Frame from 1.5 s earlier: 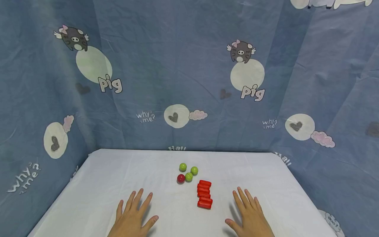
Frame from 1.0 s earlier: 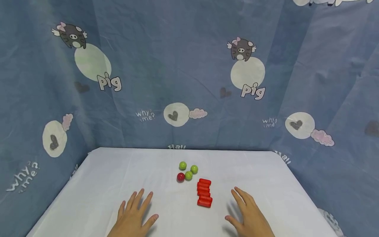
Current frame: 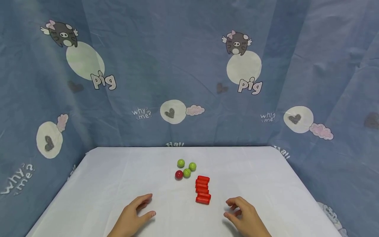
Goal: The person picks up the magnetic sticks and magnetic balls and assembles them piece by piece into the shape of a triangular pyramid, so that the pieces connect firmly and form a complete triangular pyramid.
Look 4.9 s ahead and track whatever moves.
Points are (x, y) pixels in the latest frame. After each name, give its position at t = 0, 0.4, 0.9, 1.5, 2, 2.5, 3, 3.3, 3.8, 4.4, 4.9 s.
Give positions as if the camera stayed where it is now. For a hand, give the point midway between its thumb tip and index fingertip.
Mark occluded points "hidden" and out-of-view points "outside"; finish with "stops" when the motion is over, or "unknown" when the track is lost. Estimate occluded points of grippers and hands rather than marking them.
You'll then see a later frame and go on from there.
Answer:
red magnetic stick: (204, 196) (204, 196) (204, 196) (204, 196) (204, 196) (204, 196) (198, 195) (196, 195) stops
left hand: (151, 202) (150, 201) (150, 200) (161, 190) (166, 183) (169, 177) (172, 173) (173, 172) (175, 171) (177, 173) (174, 176)
right hand: (218, 207) (215, 210) (211, 209) (206, 207) (203, 205) (201, 203) (198, 202) (196, 201) (194, 201) (195, 200) (195, 198)

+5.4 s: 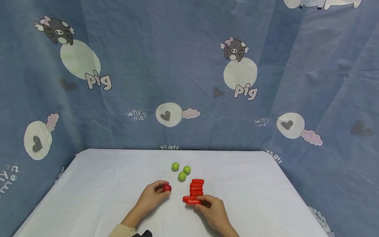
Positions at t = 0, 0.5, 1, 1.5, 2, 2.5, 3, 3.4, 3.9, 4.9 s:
red magnetic ball: (167, 189) (167, 200) (168, 204) (171, 207) (173, 209) (174, 209) (174, 209) stops
red magnetic stick: (194, 202) (190, 205) (189, 206) (188, 207) (187, 209) (187, 210) (186, 210) (187, 210) (187, 212) (185, 219)
left hand: (165, 187) (165, 198) (167, 201) (170, 205) (171, 206) stops
right hand: (189, 202) (187, 205) (185, 207) (184, 207) (184, 209) (183, 210) (182, 211) (182, 211) (182, 212) (181, 215)

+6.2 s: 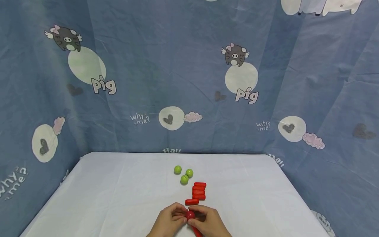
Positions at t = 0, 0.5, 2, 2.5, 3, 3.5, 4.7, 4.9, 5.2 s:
red magnetic ball: (190, 215) (192, 215) (205, 207) stops
red magnetic stick: (197, 231) (199, 231) (208, 223) stops
left hand: (182, 214) (182, 211) (182, 200) (184, 200) (184, 200) (185, 201) (184, 204) (184, 206) (185, 208)
right hand: (182, 214) (183, 212) (197, 204) stops

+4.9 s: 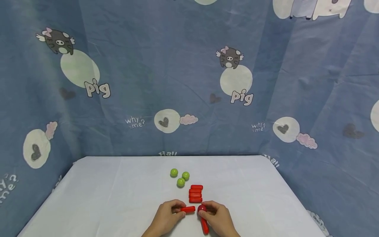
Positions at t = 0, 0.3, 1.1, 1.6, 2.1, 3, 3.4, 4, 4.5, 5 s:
red magnetic ball: (202, 209) (202, 210) (203, 220) (201, 215) (201, 214) stops
red magnetic stick: (188, 209) (189, 212) (192, 217) (191, 214) (190, 213) stops
left hand: (181, 209) (182, 211) (184, 213) (182, 211) (182, 211) (175, 198) (173, 192) (174, 185) (175, 182) (177, 181)

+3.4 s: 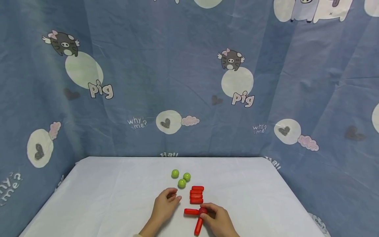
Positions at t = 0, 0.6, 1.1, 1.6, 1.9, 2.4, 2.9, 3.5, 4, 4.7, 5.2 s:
green magnetic ball: (182, 184) (182, 184) (182, 183) (182, 183) (183, 183) (182, 183) (181, 187) (174, 199) (174, 206) (175, 210) (176, 210)
left hand: (174, 193) (175, 186) (177, 182) (178, 181) (178, 182) (178, 182) (176, 186) (172, 197) (171, 204) (172, 207) (173, 207)

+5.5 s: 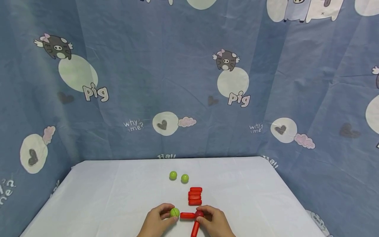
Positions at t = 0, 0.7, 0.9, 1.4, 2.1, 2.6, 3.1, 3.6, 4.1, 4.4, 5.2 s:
red magnetic ball: (199, 215) (199, 215) (200, 215) (200, 220) (201, 228) (205, 232) (209, 236) hidden hidden hidden hidden
red magnetic stick: (195, 229) (195, 229) (194, 229) (194, 231) (193, 235) (198, 236) (198, 236) outside hidden hidden hidden
red magnetic stick: (187, 215) (187, 215) (188, 215) (189, 218) (192, 221) (198, 223) (201, 225) (204, 231) stops
green magnetic ball: (175, 213) (176, 213) (176, 213) (177, 214) (182, 213) (190, 213) (194, 212) (198, 215) stops
left hand: (172, 210) (173, 210) (173, 211) (173, 212) (177, 210) (184, 211) (186, 212) (188, 212) (184, 206) (185, 202) (188, 201)

